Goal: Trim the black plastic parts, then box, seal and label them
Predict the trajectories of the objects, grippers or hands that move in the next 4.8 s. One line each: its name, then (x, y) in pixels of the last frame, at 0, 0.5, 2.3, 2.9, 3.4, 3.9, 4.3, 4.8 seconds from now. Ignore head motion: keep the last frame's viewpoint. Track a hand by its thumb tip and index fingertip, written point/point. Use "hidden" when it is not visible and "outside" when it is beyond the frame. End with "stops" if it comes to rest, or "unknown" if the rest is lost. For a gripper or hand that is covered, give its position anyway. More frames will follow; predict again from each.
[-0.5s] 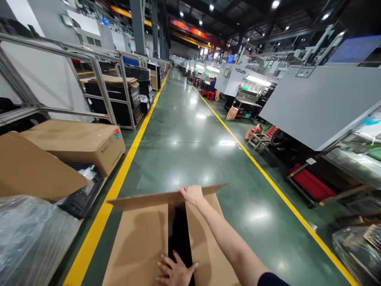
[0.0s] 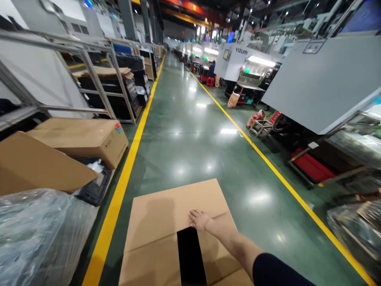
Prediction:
large brown cardboard box: (182, 226) (186, 233) hidden (191, 244) (197, 248) (185, 229) (180, 228) (184, 224)
blue and orange tape dispenser: hidden hidden hidden outside (158, 206) (192, 222) (202, 214) (208, 220)

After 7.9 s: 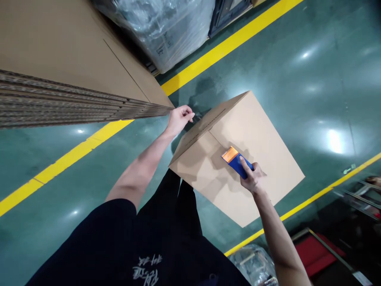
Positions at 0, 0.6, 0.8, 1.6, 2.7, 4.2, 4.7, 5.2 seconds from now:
large brown cardboard box: (238, 159) (237, 157) (240, 159) (246, 161) (258, 167) (267, 184) (251, 168) (295, 206)
blue and orange tape dispenser: (237, 162) (234, 159) (233, 158) (230, 156) (261, 189) (260, 190) (257, 199) (264, 220)
left hand: (194, 115)/(192, 116) (200, 124)/(200, 125) (201, 128)/(202, 124) (224, 122)/(214, 115) (257, 169)/(254, 153) (257, 201)/(255, 193) (243, 194)/(245, 186) (287, 222)/(278, 219)
right hand: (243, 172)/(240, 157) (241, 171)/(237, 155) (240, 169)/(236, 153) (240, 170)/(234, 154) (273, 199)/(264, 185) (262, 192)/(260, 188) (257, 208)/(259, 201) (259, 226)/(268, 226)

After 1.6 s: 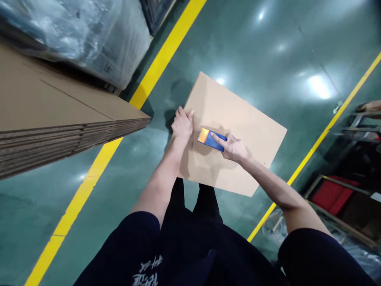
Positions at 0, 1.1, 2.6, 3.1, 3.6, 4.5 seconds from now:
large brown cardboard box: (225, 137) (240, 138) (257, 150) (238, 142) (283, 157) (283, 157)
blue and orange tape dispenser: (212, 139) (254, 157) (257, 159) (259, 167) (270, 182) (243, 198)
left hand: (192, 111)/(182, 108) (244, 141)/(235, 127) (257, 169)/(253, 163) (244, 168)/(243, 160) (289, 175)/(281, 176) (282, 113)/(279, 117)
right hand: (226, 148)/(215, 135) (267, 161)/(254, 152) (260, 159)/(257, 156) (262, 175)/(261, 168) (268, 190)/(276, 186) (242, 205)/(247, 201)

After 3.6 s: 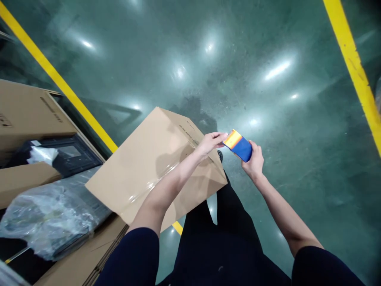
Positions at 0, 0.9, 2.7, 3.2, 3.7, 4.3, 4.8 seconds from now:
blue and orange tape dispenser: (238, 145) (233, 187) (245, 202) (228, 184) (243, 188) (236, 192) (240, 196)
left hand: (225, 132)/(227, 137) (149, 96)/(153, 101) unknown
right hand: (244, 156)/(248, 141) (237, 196)/(240, 186) (253, 215)/(253, 204) (239, 192)/(239, 185) (245, 194)/(252, 193) (237, 200)/(243, 195) (241, 201)/(244, 198)

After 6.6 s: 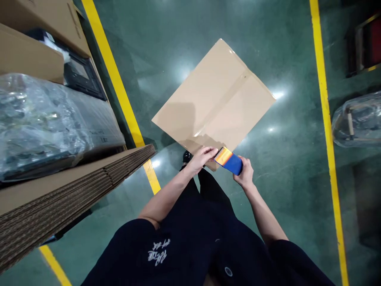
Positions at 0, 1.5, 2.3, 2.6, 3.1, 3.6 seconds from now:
large brown cardboard box: (214, 105) (214, 105) (217, 103) (217, 111) stops
blue and orange tape dispenser: (229, 160) (212, 171) (232, 187) (229, 187) (226, 185) (221, 179)
left hand: (219, 150)/(220, 152) (151, 118)/(153, 121) (158, 120)/(153, 121) stops
right hand: (235, 170)/(237, 157) (218, 179)/(217, 169) (237, 198)/(237, 188) (234, 196)/(235, 188) (232, 195)/(233, 187) (229, 187)/(229, 180)

